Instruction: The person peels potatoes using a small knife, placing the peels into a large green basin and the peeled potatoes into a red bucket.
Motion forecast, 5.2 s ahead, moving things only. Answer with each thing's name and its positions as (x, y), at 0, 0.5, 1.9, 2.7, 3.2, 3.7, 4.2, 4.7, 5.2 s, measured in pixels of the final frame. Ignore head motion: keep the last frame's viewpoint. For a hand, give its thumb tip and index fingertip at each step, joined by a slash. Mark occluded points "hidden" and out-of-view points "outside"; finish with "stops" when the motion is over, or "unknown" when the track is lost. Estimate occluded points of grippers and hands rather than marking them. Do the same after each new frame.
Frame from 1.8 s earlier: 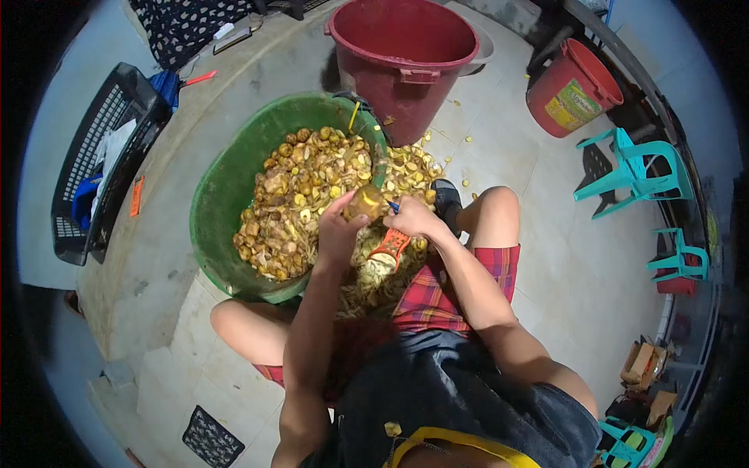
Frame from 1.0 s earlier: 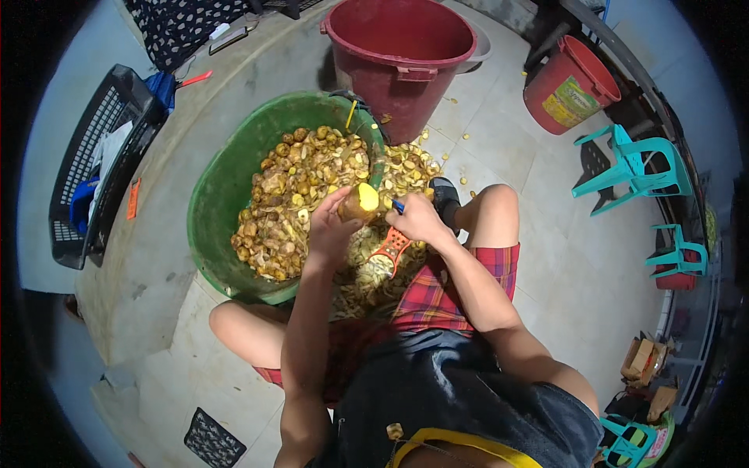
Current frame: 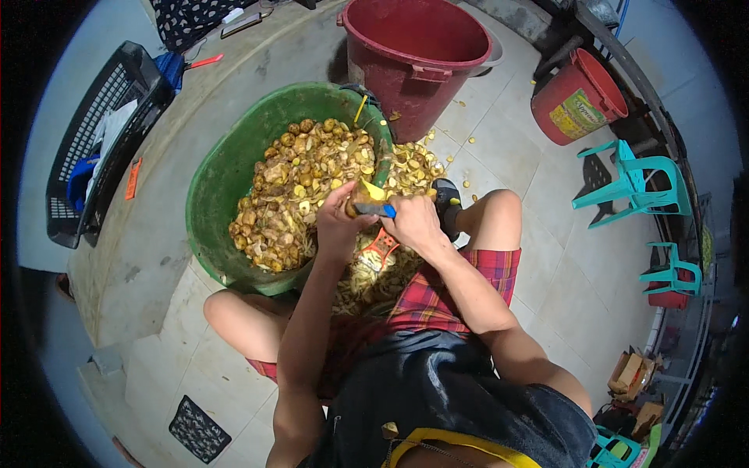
yellow-fleshed potato: (365, 199) (367, 195) (363, 197) (363, 198) (376, 200) (379, 201) (350, 191) (374, 207) (378, 212)
small blue-handled knife: (379, 209) (394, 195) (391, 195) (387, 204) (400, 198) (401, 209) (391, 205) (396, 199) (399, 212)
left hand: (372, 218)/(357, 184) (369, 215)/(357, 183) (361, 214)/(358, 178) (374, 217)/(356, 181) (366, 219)/(357, 190) (376, 221)/(366, 183) (354, 200)/(341, 179) (373, 221)/(370, 181) (380, 234)/(375, 190)
right hand: (385, 212)/(394, 210) (392, 207)/(405, 206) (378, 209)/(392, 209) (374, 204)/(391, 223) (379, 215)/(384, 206) (376, 219)/(382, 208) (381, 209)/(399, 223) (376, 228)/(392, 215) (382, 238)/(391, 222)

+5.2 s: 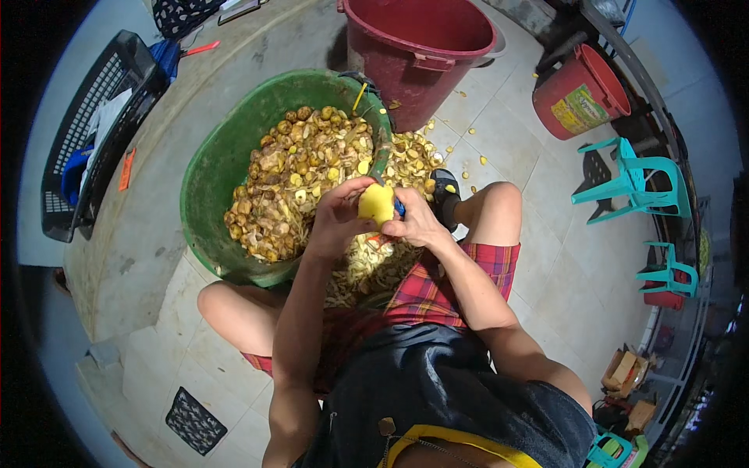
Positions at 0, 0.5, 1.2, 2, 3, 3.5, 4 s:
yellow-fleshed potato: (376, 204) (368, 189) (377, 199) (382, 202) (376, 207) (374, 197) (377, 194)
left hand: (377, 226)/(372, 181) (376, 209)/(362, 170) (380, 222)/(371, 177) (382, 224)/(378, 178) (378, 231)/(375, 185) (377, 217)/(371, 173) (386, 218)/(374, 175)
right hand: (379, 231)/(389, 214) (380, 209)/(397, 209) (376, 228)/(388, 210) (380, 230)/(383, 203) (375, 238)/(381, 211) (377, 227)/(393, 205) (376, 215)/(383, 201)

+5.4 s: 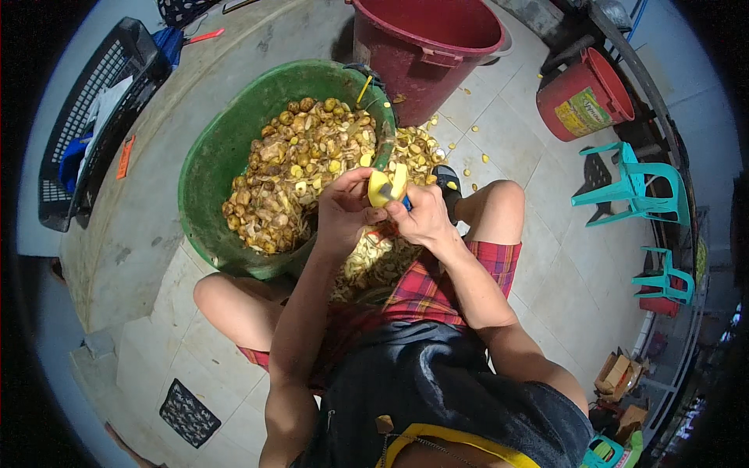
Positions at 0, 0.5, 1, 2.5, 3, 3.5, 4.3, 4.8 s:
small blue-handled knife: (400, 199) (405, 191) (407, 197) (406, 183) (408, 184) (399, 195) (414, 201) (412, 191)
left hand: (386, 214)/(375, 170) (386, 228)/(387, 179) (391, 227)/(389, 182) (375, 205)/(376, 169) (384, 219)/(382, 185) (388, 208)/(374, 180) (378, 206)/(373, 181) (375, 205)/(369, 185)
right hand: (380, 209)/(391, 195) (383, 228)/(389, 200) (380, 224)/(387, 202) (384, 208)/(397, 195) (379, 216)/(393, 191) (384, 199)/(396, 200) (399, 214)/(394, 210) (389, 200)/(405, 201)

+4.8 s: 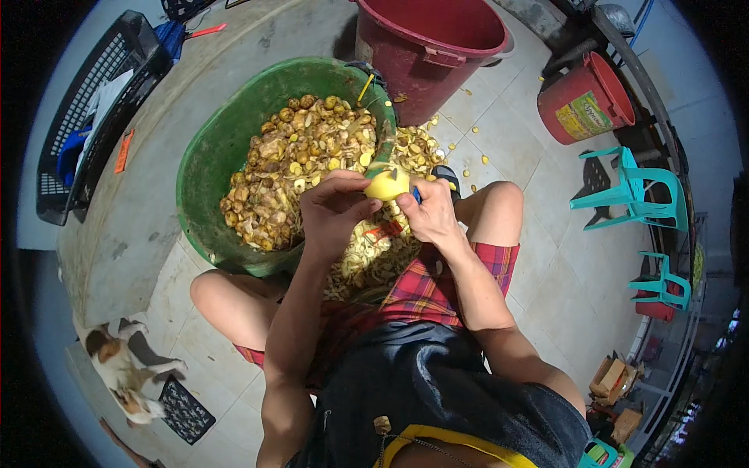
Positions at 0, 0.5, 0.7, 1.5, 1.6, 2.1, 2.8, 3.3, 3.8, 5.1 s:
small blue-handled knife: (412, 191) (414, 189) (415, 188) (409, 169) (412, 182) (398, 194) (404, 217) (404, 222) hidden (509, 191)
orange peeler: (383, 230) (383, 230) (383, 230) (383, 230) (383, 230) (383, 230) (383, 231) (386, 233) (430, 176) (485, 201)
left hand: (375, 204)/(369, 184) (375, 197)/(370, 176) (371, 200)/(372, 177) (378, 202)/(381, 175) (374, 197)/(376, 178) (364, 193)/(362, 183) (384, 237)/(378, 238) (383, 117)/(386, 116) (251, 192)/(245, 186) (291, 144)/(291, 128)
right hand: (389, 199)/(405, 201) (413, 184)/(415, 201) (400, 203)/(407, 200) (399, 184)/(402, 188) (389, 200)/(401, 186) (381, 198)/(403, 196) (400, 216)/(405, 218) (400, 230)/(409, 226) (452, 181)/(446, 173) (483, 192)/(486, 183)

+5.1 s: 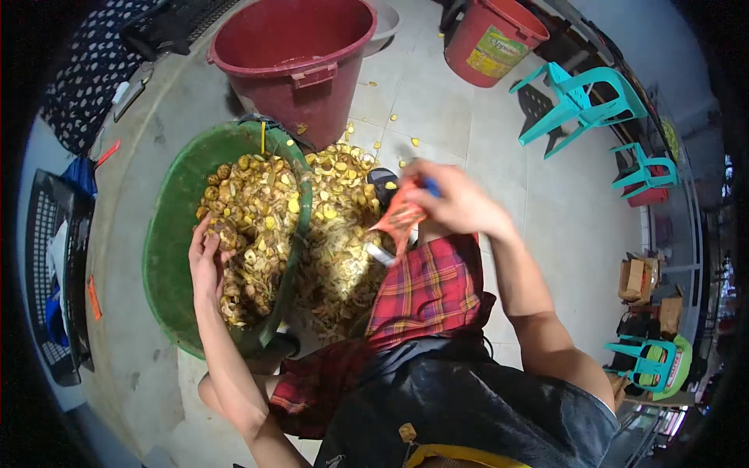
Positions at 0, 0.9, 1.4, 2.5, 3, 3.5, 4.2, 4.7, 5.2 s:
small blue-handled knife: (429, 186) (449, 161) (337, 230) (347, 212) (327, 240) (340, 226) (335, 232) (339, 229) (344, 228)
orange peeler: (398, 220) (409, 190) (319, 267) (334, 247) (317, 270) (329, 253) (326, 263) (330, 259) (350, 264)
brown potato with pale flesh: (220, 238) (250, 248) (284, 239) hidden (298, 242) (297, 239) (297, 239) (306, 237) (300, 248)
left hand: (215, 234)/(211, 217) (261, 260)/(237, 225) (295, 248)/(268, 222) (292, 242)/(285, 236) (296, 247)/(282, 227) (291, 255)/(284, 227) (289, 251)/(282, 231) (297, 249)/(295, 230) (281, 249)/(287, 228)
right hand: (401, 201)/(402, 188) (422, 167)/(423, 169) (333, 243)/(334, 223) (345, 226)/(350, 212) (321, 255)/(324, 237) (332, 244)/(339, 231) (332, 247)/(339, 234) (337, 241)/(342, 230) (359, 237)/(359, 226)

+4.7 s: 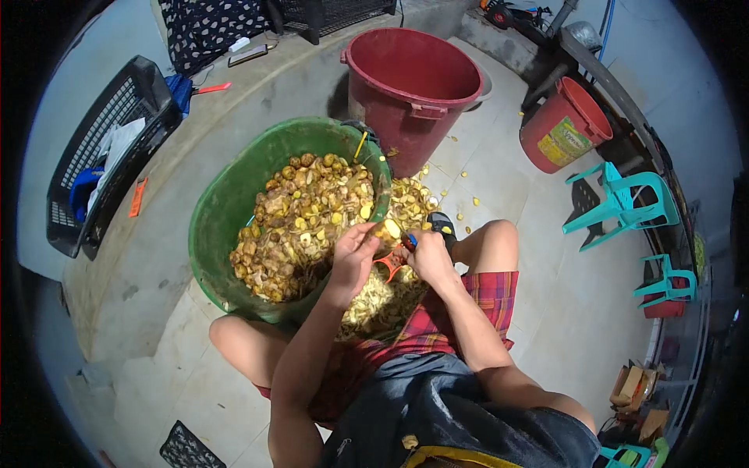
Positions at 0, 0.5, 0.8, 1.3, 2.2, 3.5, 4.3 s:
small blue-handled knife: (408, 240) (407, 244) (431, 228) (402, 238) stops
orange peeler: (393, 261) (402, 275) (408, 246) (386, 257) (367, 284) stops
brown potato with pale flesh: (385, 233) (379, 238) (365, 231) (368, 233) (381, 254) (379, 245) (382, 247)
left hand: (375, 239)/(377, 224) (366, 231)/(372, 219) (365, 233)/(363, 214) (377, 246)/(365, 216) (376, 276)/(381, 233) (382, 268)/(375, 223) (382, 269)/(376, 224)
right hand: (402, 249)/(410, 242) (417, 256)/(420, 248) (411, 247)/(424, 224) (391, 253)/(398, 230) (380, 278)/(410, 251) (377, 269)/(393, 249) (382, 273)/(397, 251)

